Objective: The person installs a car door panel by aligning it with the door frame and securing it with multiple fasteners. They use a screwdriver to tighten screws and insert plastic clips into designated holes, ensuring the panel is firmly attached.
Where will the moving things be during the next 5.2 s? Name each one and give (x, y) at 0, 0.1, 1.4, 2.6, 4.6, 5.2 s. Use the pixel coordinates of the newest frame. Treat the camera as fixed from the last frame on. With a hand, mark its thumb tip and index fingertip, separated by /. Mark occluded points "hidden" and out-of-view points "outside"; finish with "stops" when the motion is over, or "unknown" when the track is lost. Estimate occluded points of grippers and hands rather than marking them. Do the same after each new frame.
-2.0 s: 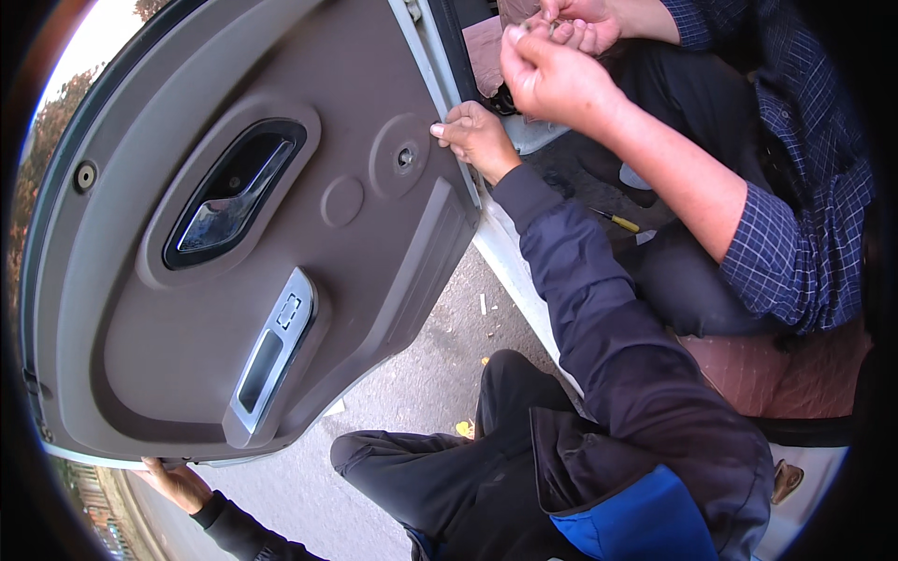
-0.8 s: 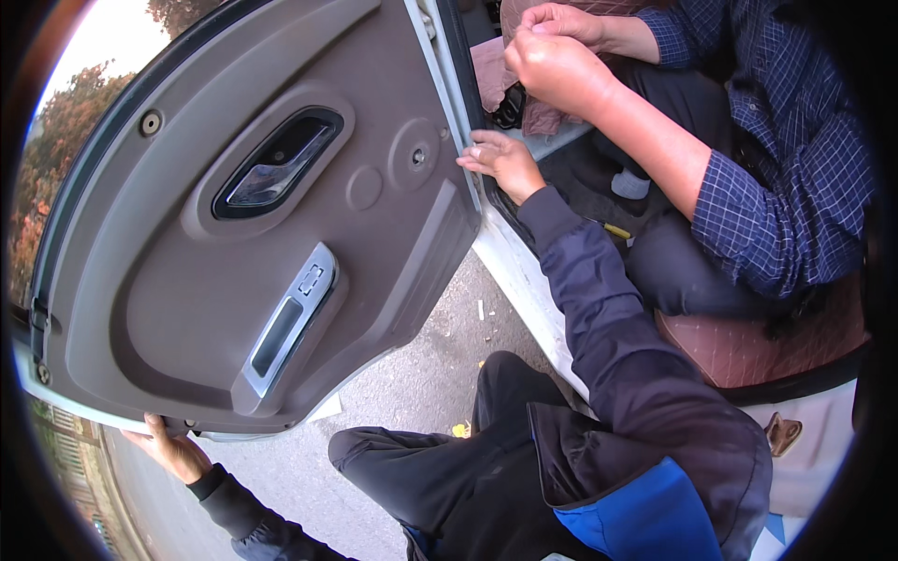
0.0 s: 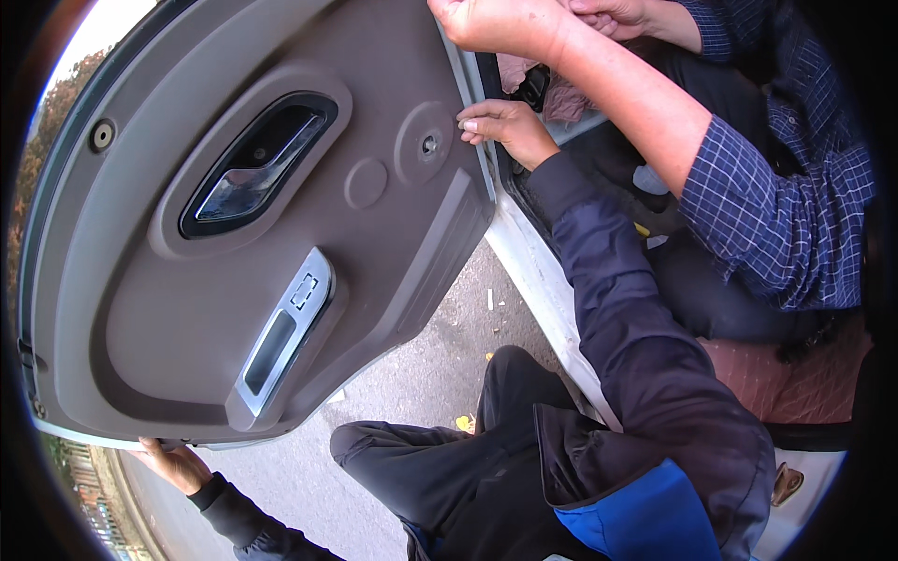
car door with grey-brown inner panel: (281, 238) (280, 239) (273, 252) (283, 209) (225, 251) (230, 242)
right hand: (468, 125)/(459, 121) (469, 123)/(460, 119) (467, 118)/(469, 116) (508, 307)/(508, 307) (514, 277)/(509, 263) (518, 259)/(514, 251)

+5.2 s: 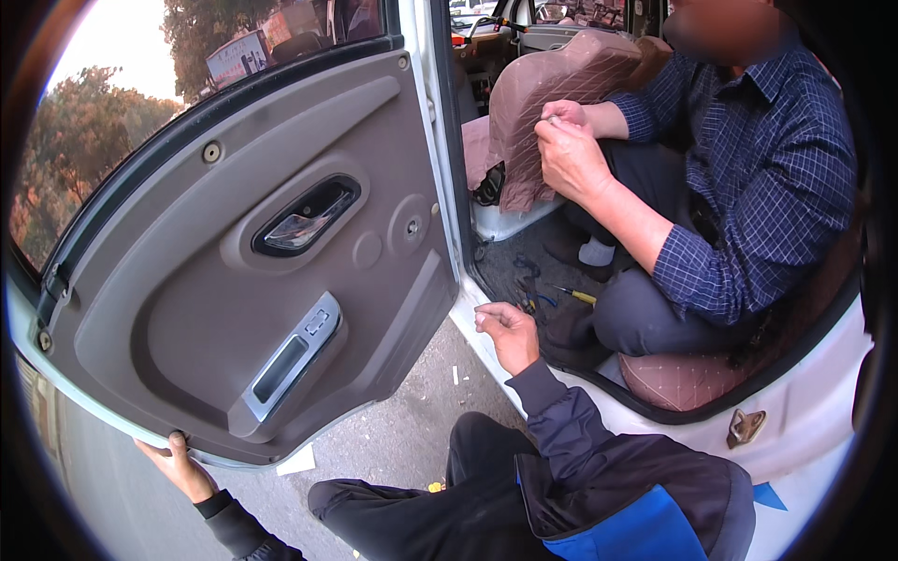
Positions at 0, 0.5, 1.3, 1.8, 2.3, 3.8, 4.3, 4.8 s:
car door with grey-brown inner panel: (267, 269) (266, 277) (244, 301) (236, 315) (245, 294) (258, 349) (267, 327) (272, 336)
beige plastic clip: hidden hidden hidden hidden (459, 255) hidden hidden (393, 388)
left hand: (168, 431)/(138, 415) (168, 430)/(142, 417) (192, 429)/(130, 412) (193, 422)/(129, 403) (190, 423)/(144, 403) (177, 484)/(156, 468) (138, 419)/(131, 400) (131, 422)/(127, 401)
right hand: (480, 319)/(476, 314) (496, 282)/(485, 251) (450, 363)/(457, 362) (446, 360)/(453, 362) (442, 362)/(447, 361) (474, 305)/(463, 293) (412, 391)/(410, 390) (398, 389)/(397, 385)

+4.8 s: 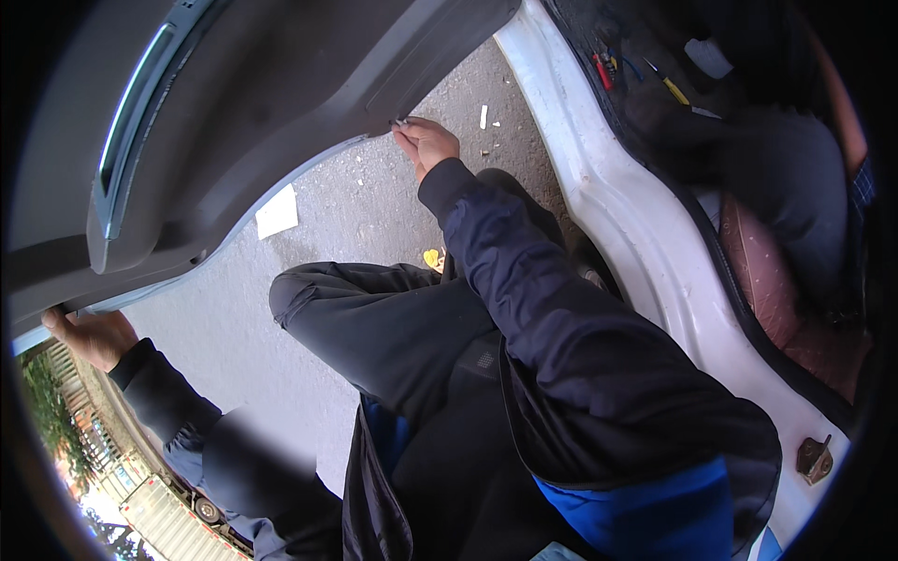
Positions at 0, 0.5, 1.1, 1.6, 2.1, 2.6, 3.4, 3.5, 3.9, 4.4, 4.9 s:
car door with grey-brown inner panel: (105, 63) (157, 93) (161, 83) (191, 55) (212, 41) (211, 64) (247, 79) (257, 82) (283, 75) stops
beige plastic clip: (398, 123) (385, 122) (388, 124) (386, 126) (385, 126) (385, 125) (375, 123) (374, 123) (376, 120) stops
left hand: (45, 315)/(48, 276) (38, 308)/(39, 273) (40, 312)/(37, 285) (38, 315)/(34, 294) (36, 316)/(34, 286) (31, 316)/(30, 288) (26, 324)/(29, 304) (27, 321)/(29, 300) (26, 314)/(29, 284) (28, 304)/(28, 281) (30, 287)/(29, 264)

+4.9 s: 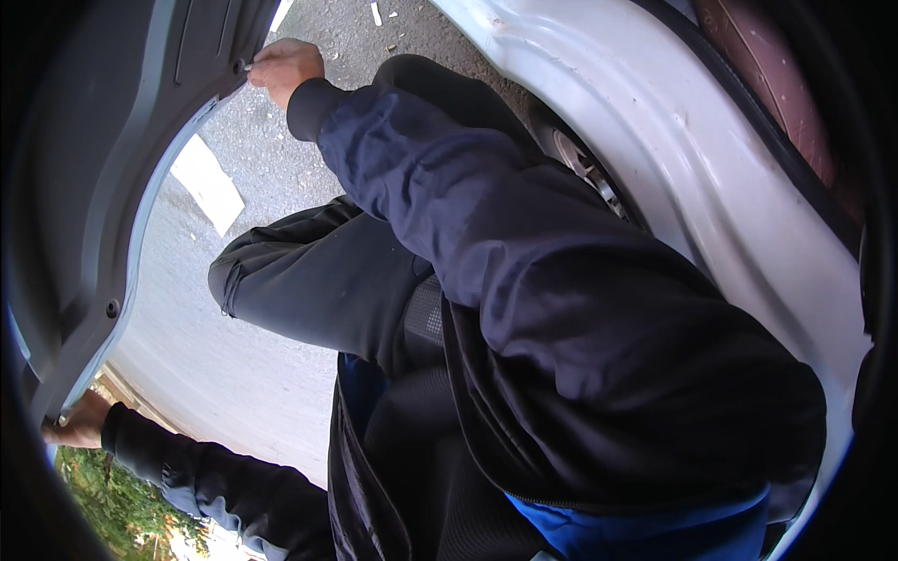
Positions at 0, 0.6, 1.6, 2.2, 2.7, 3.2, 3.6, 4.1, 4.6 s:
car door with grey-brown inner panel: (70, 126) (63, 141) (60, 147) (78, 151) (73, 145) (38, 203) (70, 201) (74, 178) hidden
small panel fastener: hidden hidden hidden hidden hidden hidden (398, 50) (387, 36) outside
right hand: (250, 72)/(255, 65) (238, 73)/(244, 66) (242, 67)/(251, 61) (245, 71)/(256, 66) (245, 68)/(252, 66) (339, 39)/(339, 36) (405, 52)/(399, 42) (386, 52)/(386, 51) outside

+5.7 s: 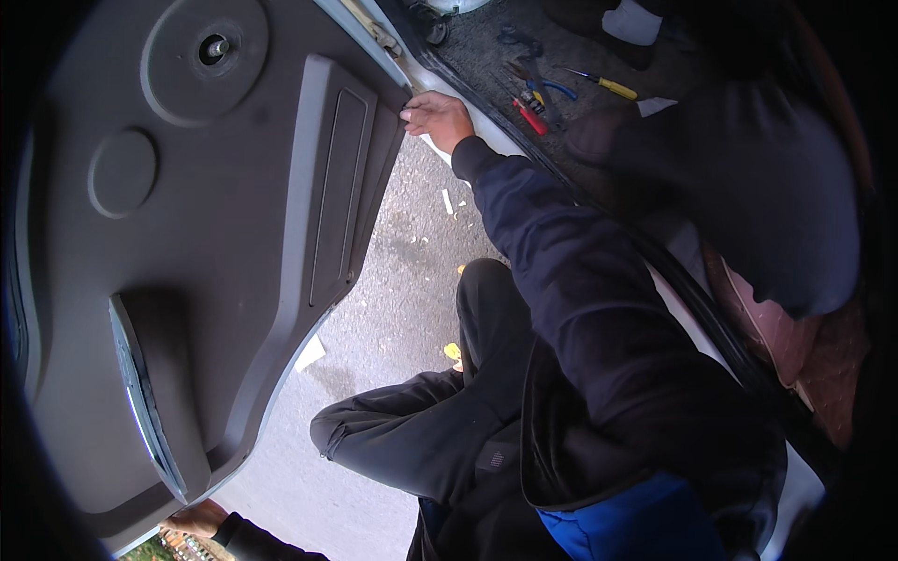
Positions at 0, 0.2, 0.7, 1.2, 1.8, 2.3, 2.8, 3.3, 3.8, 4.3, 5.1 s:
car door with grey-brown inner panel: (119, 259) (114, 264) (107, 276) (100, 295) (122, 253) (127, 228) (132, 181) (120, 193) (129, 192) (141, 206) (146, 206)
left hand: (151, 510)/(142, 491) (152, 513)/(143, 495) (153, 515)/(145, 495) (156, 520)/(149, 498) (155, 515)/(146, 492) (156, 497)/(146, 474) (156, 469)/(141, 464) (156, 479)/(137, 471) (159, 478)/(136, 472) (164, 485)/(140, 478) (167, 487)/(141, 478)
right hand: (404, 114)/(404, 108) (407, 113)/(404, 109) (406, 112)/(407, 107) (406, 110)/(411, 107) (410, 104)/(412, 101) (410, 166)/(409, 160) (482, 132)/(475, 126) (514, 105)/(501, 79) (495, 70)/(475, 40) unknown

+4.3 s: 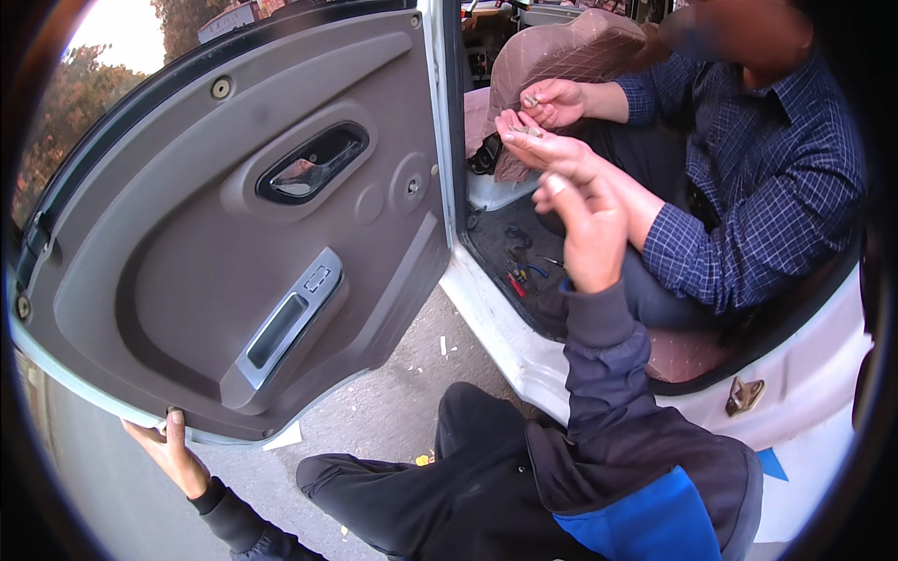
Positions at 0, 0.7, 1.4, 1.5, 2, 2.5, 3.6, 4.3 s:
yellow-handled screwdriver: (569, 268) (569, 268) (569, 268) (569, 268) (569, 268) (569, 268) (535, 238) (404, 430)
small metal screw: hidden hidden (448, 188) (417, 280) (403, 415) (387, 445) (389, 441) (357, 411)
left hand: (168, 409)/(122, 396) (171, 411)/(124, 396) (354, 417)/(336, 374) (371, 380)/(399, 357) (395, 417)/(403, 409) (379, 447)/(384, 440) (381, 444)/(387, 437) (342, 415)/(354, 397)
right hand: (551, 182)/(551, 171) (535, 106)/(528, 105) (458, 191)/(442, 181) (436, 282)/(421, 272) (450, 340)/(437, 324) (533, 268)/(536, 263) (534, 240)/(533, 236) (416, 435)/(391, 416)

